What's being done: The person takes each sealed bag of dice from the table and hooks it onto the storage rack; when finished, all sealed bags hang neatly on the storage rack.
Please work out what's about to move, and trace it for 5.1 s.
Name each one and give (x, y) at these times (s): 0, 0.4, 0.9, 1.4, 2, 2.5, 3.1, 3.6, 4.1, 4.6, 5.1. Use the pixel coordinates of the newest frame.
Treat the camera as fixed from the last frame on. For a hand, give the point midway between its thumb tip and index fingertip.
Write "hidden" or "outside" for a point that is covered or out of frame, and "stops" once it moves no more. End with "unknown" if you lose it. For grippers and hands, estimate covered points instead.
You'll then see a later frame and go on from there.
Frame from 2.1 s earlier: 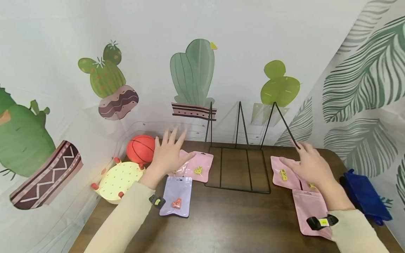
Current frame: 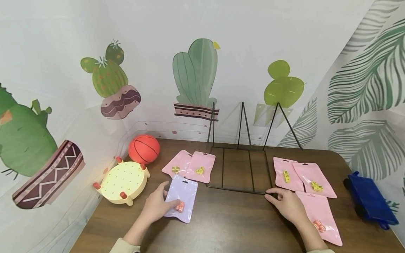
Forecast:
purple bag with red dice: (181, 200) (186, 203) (191, 194) (199, 185) (205, 169) (205, 166) (207, 157) (212, 134) (212, 125) stops
left hand: (175, 193) (177, 198) (181, 191) (188, 184) (191, 171) (191, 167) (195, 157) (203, 138) (203, 129) (197, 142) (196, 162)

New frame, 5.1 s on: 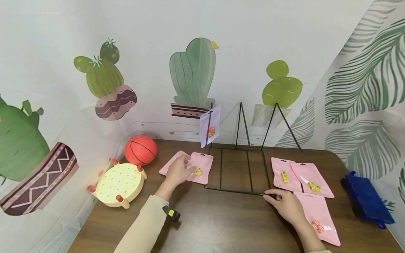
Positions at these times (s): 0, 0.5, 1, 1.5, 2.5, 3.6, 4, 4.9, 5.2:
pink bag with yellow dice: (200, 168) (199, 168) (202, 171) (207, 177) (210, 172) (205, 165) (204, 160) (210, 135) (209, 133)
left hand: (194, 163) (192, 165) (193, 167) (197, 172) (196, 175) (190, 171) (191, 168) (201, 143) (199, 143)

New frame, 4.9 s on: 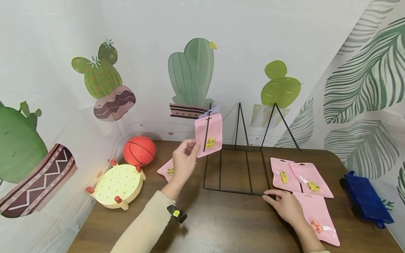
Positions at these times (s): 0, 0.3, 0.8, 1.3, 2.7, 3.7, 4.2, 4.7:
pink bag with yellow dice: (170, 169) (170, 169) (170, 169) (178, 168) (188, 179) (213, 182) (238, 175) (244, 168)
left hand: (200, 143) (198, 143) (187, 153) (179, 163) (180, 177) (202, 183) (223, 177) (229, 171)

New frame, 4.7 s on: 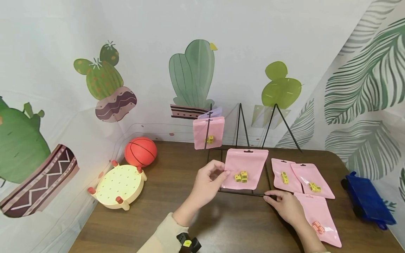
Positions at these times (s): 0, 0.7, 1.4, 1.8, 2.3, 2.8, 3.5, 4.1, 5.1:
pink bag with yellow dice: (244, 169) (244, 160) (242, 137) (241, 129) (240, 126) stops
left hand: (230, 172) (232, 165) (235, 143) (233, 135) (228, 141) (224, 154) (210, 180) (209, 189) (210, 191)
right hand: (264, 196) (264, 197) (265, 197) (264, 197) (264, 197) (265, 197) (267, 197) (315, 207) (328, 222)

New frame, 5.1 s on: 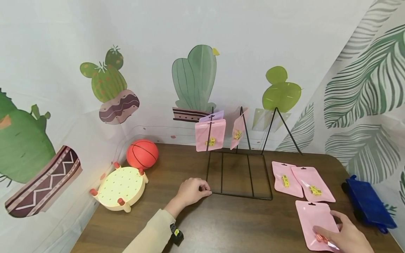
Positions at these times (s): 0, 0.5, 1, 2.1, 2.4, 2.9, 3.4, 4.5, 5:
pink bag with red dice: (318, 226) (319, 228) hidden (280, 194) (268, 187) (258, 178) (253, 173) (246, 144) (245, 138)

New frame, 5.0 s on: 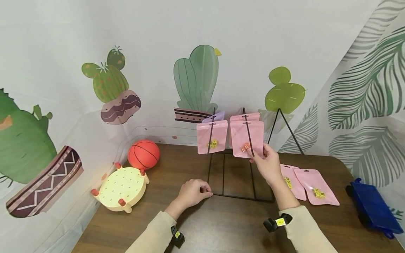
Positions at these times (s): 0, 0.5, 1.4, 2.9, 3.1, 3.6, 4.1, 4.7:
right hand: (252, 148) (259, 156) (312, 176) (328, 192) (326, 195) (323, 197) (319, 194) (318, 191)

